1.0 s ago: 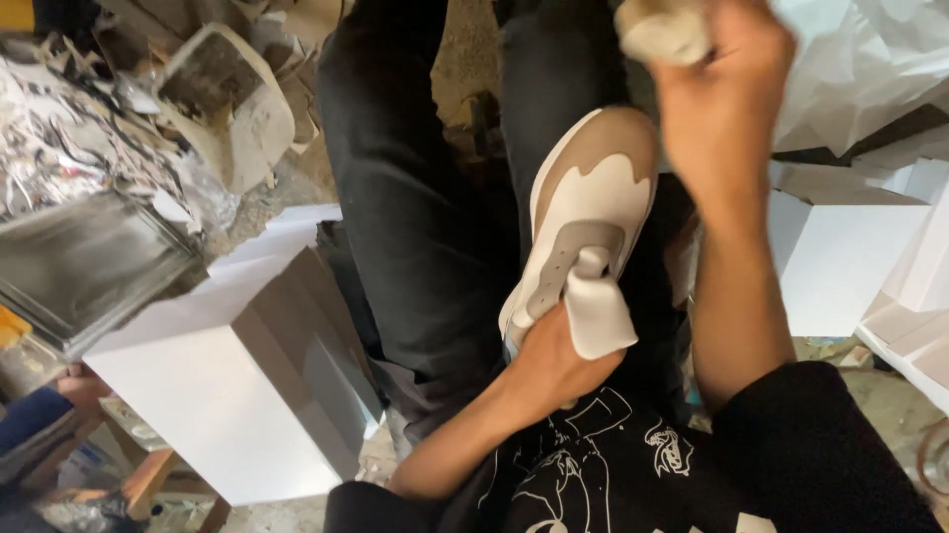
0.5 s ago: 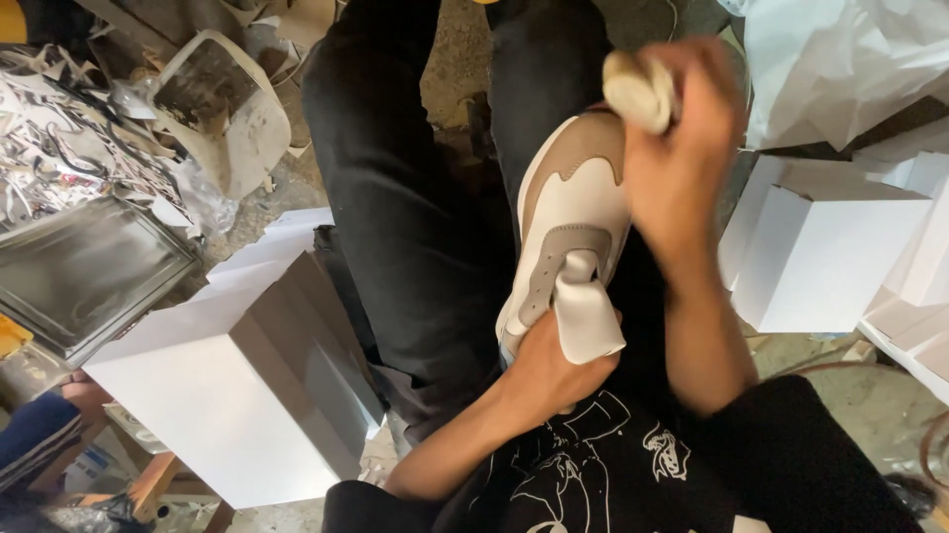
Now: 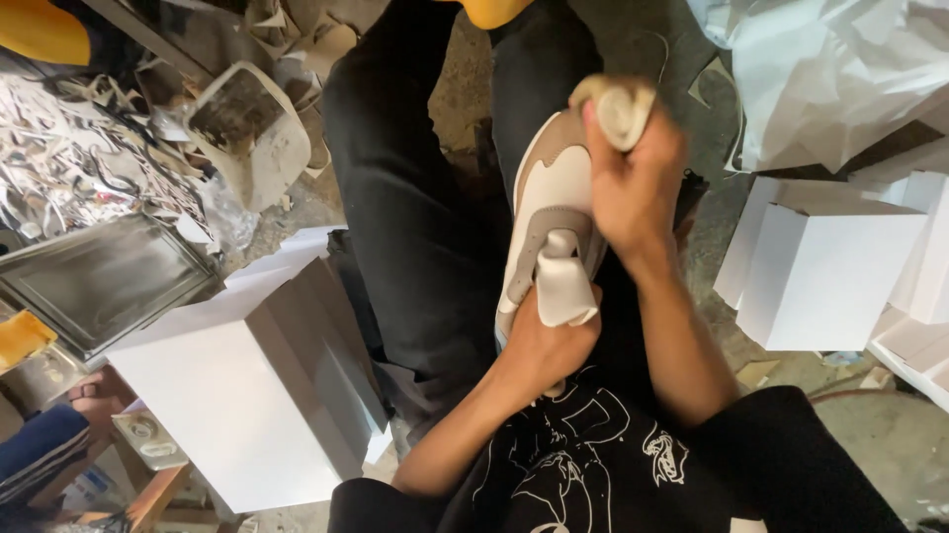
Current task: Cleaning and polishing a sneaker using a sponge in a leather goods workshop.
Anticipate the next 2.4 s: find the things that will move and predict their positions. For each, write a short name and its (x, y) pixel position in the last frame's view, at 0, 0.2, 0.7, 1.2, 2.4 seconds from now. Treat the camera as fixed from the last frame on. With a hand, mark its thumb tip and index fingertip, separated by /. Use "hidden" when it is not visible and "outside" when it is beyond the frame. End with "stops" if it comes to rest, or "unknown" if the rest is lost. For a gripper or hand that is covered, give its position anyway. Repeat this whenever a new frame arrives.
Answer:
white and tan sneaker with black sole: (555, 234) (559, 241) (509, 299) (495, 359) outside
rolled beige sponge: (617, 110) (639, 169) (651, 195) (628, 208) (701, 158)
left hand: (582, 308)/(577, 322) (585, 308)/(579, 322) (453, 328)/(492, 277) (421, 371)/(450, 347) outside
right hand: (593, 106)/(588, 103) (605, 150)/(595, 130) (629, 189)/(625, 188) (599, 200)/(607, 208) (683, 172)/(699, 160)

